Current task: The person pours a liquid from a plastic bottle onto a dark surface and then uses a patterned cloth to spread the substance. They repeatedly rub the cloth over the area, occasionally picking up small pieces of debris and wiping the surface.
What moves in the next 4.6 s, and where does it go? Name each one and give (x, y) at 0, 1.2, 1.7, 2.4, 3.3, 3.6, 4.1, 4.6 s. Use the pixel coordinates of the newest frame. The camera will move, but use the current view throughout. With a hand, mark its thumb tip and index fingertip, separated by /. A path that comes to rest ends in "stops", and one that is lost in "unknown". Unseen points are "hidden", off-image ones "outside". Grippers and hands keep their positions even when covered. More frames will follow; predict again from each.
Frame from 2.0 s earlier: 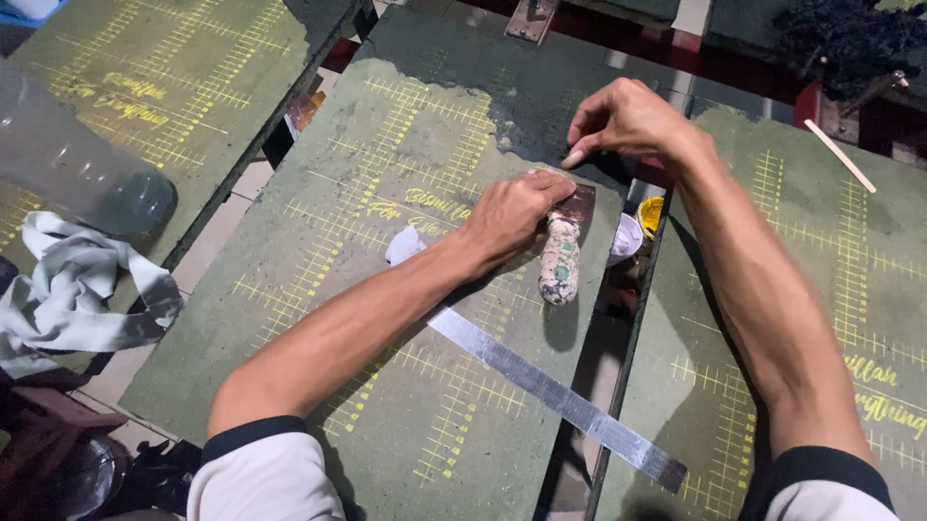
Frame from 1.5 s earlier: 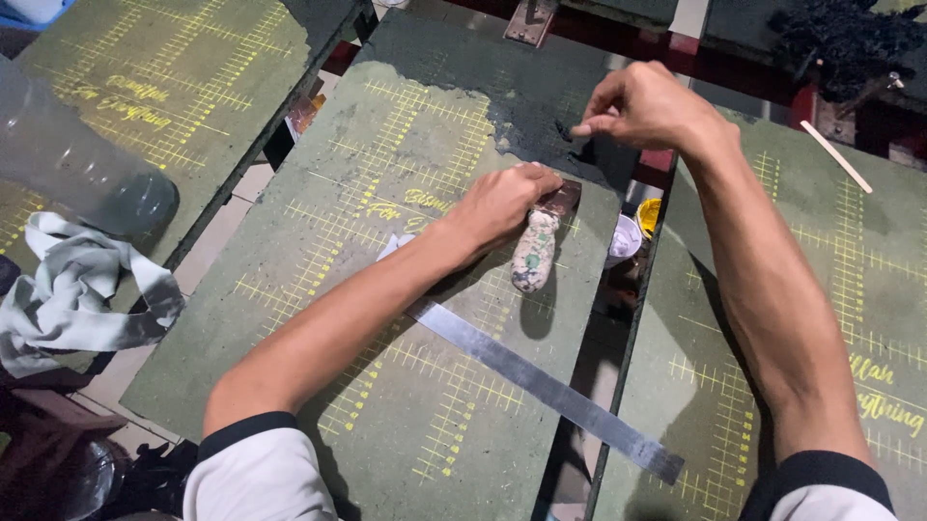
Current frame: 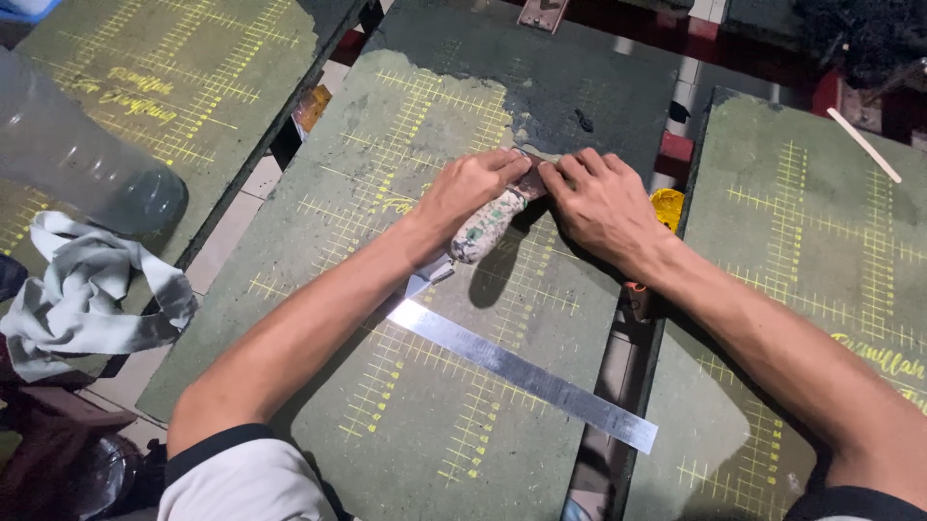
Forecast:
scraper with patterned cloth-wrapped handle: (500, 213) (496, 209) (496, 201) (491, 196) (488, 190) (489, 188) (487, 182) (487, 172)
left hand: (512, 187)/(526, 181) (507, 174)/(512, 170) (508, 176)/(512, 170) (501, 177)/(507, 171) (502, 177)/(507, 162) (514, 184)/(521, 166) (514, 175)/(518, 161) (514, 171)/(518, 152)
right hand: (550, 190)/(548, 176) (545, 181)/(541, 173) (544, 181)/(539, 170) (537, 176)/(535, 169) (537, 175)/(537, 169) (539, 172)/(537, 166) stops

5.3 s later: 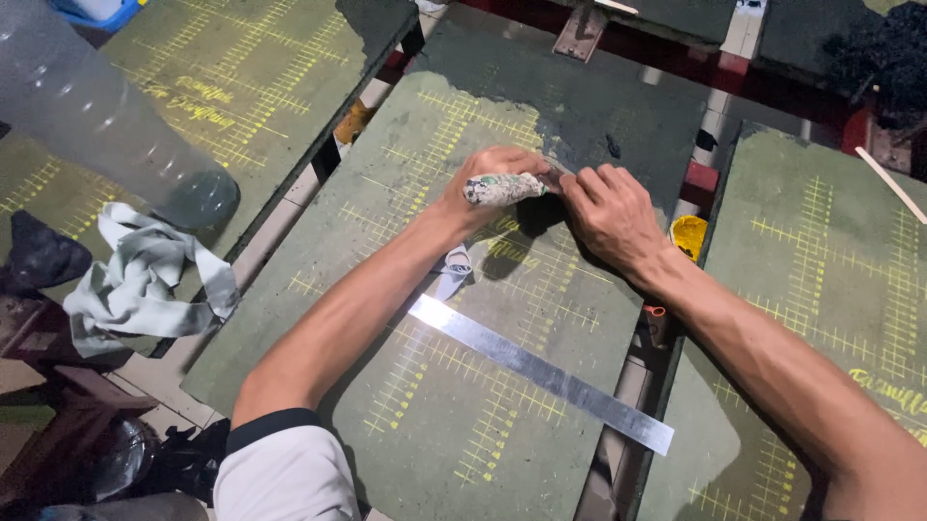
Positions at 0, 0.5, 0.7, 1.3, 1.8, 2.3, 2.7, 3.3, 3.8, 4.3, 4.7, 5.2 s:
scraper with patterned cloth-wrapped handle: (516, 187) (517, 177) (512, 183) (524, 190) (512, 195) (514, 186) (516, 182) (523, 183) (526, 188) (519, 181) (529, 198) (533, 204)
left hand: (544, 190)/(544, 176) (539, 182)/(544, 170) (539, 184)/(540, 176) (556, 182)/(552, 170) (543, 187)/(543, 174) (542, 185)/(543, 172) (547, 186)/(551, 174) (549, 186)/(552, 174) (552, 187)/(553, 175) (551, 182)/(551, 170) (555, 197)/(549, 181) (566, 199)/(562, 189)
right hand: (566, 189)/(574, 195) (567, 183)/(571, 186) (566, 186)/(573, 193) (571, 186)/(576, 190) (570, 186)/(575, 191) (569, 186)/(575, 194) (570, 185)/(574, 192) (574, 183)/(576, 190) (573, 186)/(574, 186) (570, 183)/(571, 187) (576, 190)/(580, 198) (583, 202)/(587, 204)

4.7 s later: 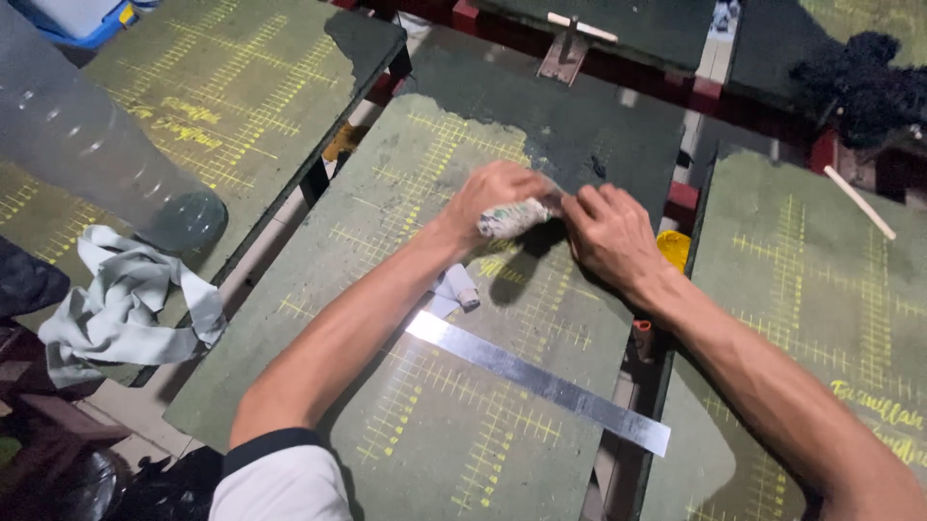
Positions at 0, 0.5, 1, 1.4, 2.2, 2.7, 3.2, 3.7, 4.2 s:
scraper with patterned cloth-wrapped handle: (523, 216) (527, 222) (537, 230) (539, 229) (547, 231) (545, 226) (549, 242) (544, 229) (550, 235)
left hand: (548, 214)/(542, 198) (559, 216)/(555, 207) stops
right hand: (568, 208)/(573, 216) (575, 219)/(579, 221) (584, 223)/(585, 223) (588, 223)/(589, 224) (590, 216)/(593, 220) (591, 218)/(587, 216) (593, 224)/(592, 226) (594, 221)/(587, 215) (595, 229)/(590, 221)

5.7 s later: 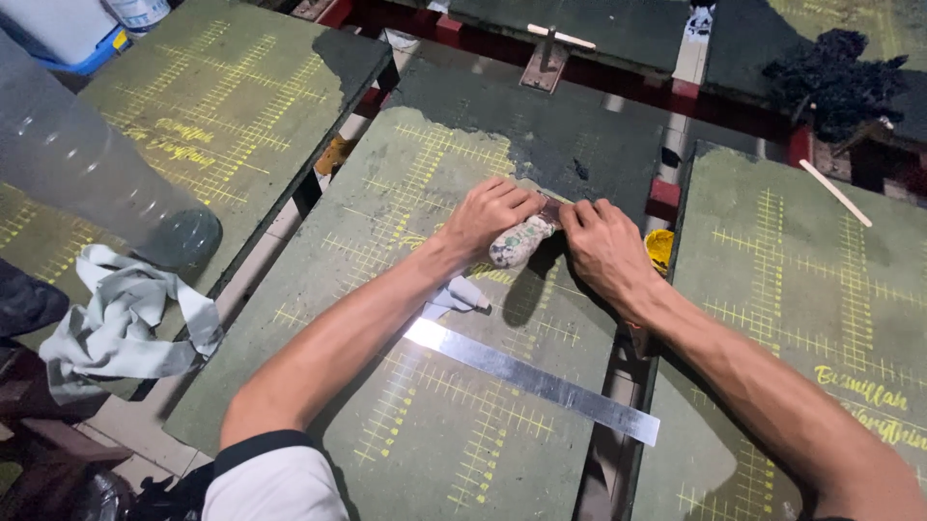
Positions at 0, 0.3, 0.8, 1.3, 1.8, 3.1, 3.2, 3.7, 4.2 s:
scraper with patterned cloth-wrapped handle: (527, 236) (525, 227) (518, 215) (516, 227) (534, 198) (490, 217) stops
left hand: (542, 205)/(539, 205) (540, 202)/(540, 201) (541, 207)/(534, 198) (539, 210)/(537, 201) (526, 193)/(531, 179) (514, 205)/(508, 197) stops
right hand: (576, 227)/(570, 218) (568, 217)/(566, 207) (563, 213)/(563, 206) (565, 216)/(562, 209) (568, 201)/(561, 188) (536, 206)/(537, 199) (536, 204)/(535, 197) (534, 201)/(535, 197) (531, 199)/(532, 195)

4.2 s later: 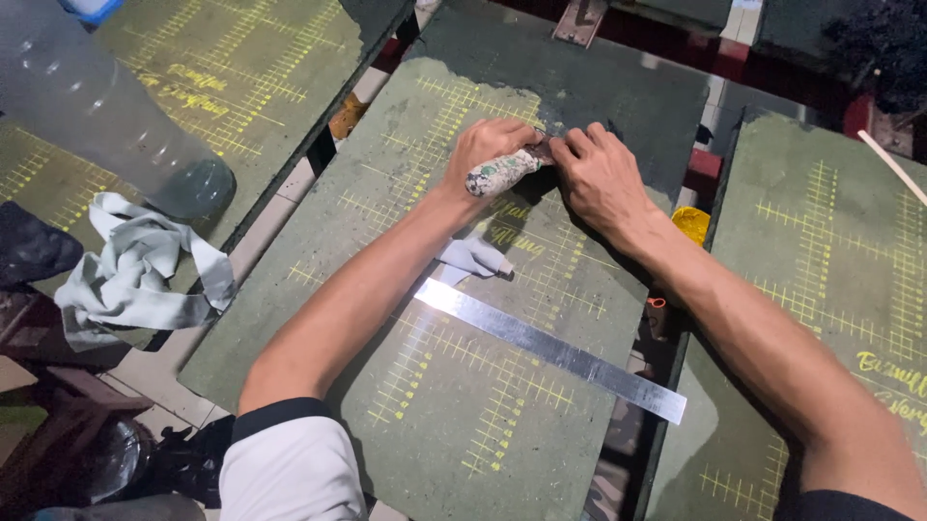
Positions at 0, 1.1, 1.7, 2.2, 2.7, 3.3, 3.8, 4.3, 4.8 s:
scraper with patterned cloth-wrapped handle: (513, 168) (506, 142) (502, 142) (501, 137) (503, 137) (497, 143) (506, 145) (503, 135) (501, 127)
left hand: (540, 154)/(534, 148) (536, 141)/(540, 134) (534, 141)/(535, 134) (520, 130)/(542, 127) (533, 130)/(548, 131) (544, 153)/(549, 125) (565, 150)/(553, 123) (559, 147)/(544, 116) (553, 140)/(546, 118)

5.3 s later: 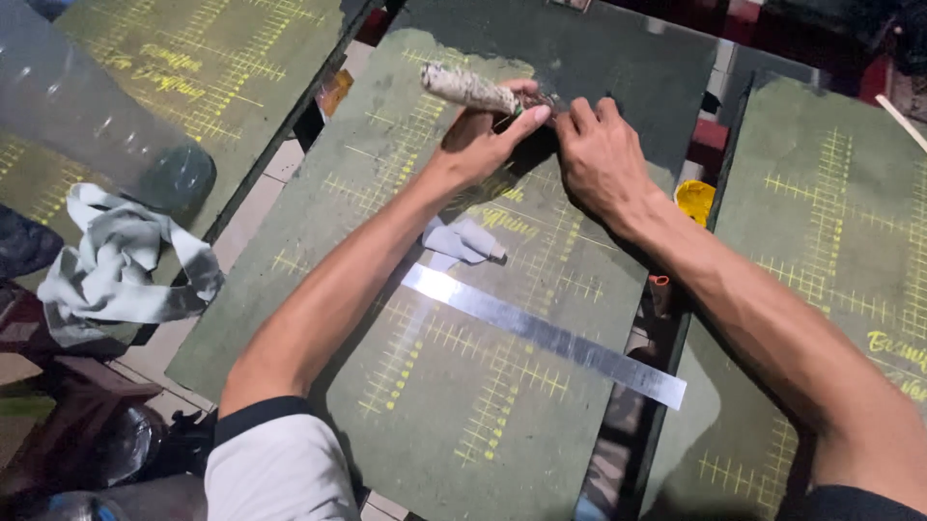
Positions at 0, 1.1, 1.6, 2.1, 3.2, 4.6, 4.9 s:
scraper with patterned cloth-wrapped handle: (488, 94) (487, 94) (494, 97) (532, 122) (691, 133) (716, 112) (723, 113)
left hand: (542, 119)/(537, 98) (539, 115)/(532, 94) (546, 118)/(538, 91) (567, 146)/(558, 80) (533, 93)/(544, 87) (539, 79)/(547, 81) (542, 72)/(554, 68)
right hand: (570, 138)/(568, 133) (569, 137)/(566, 132) (562, 138)/(570, 140) (573, 140)/(576, 98) (645, 72)/(650, 59) (640, 76)/(640, 67) (645, 74)/(642, 69)

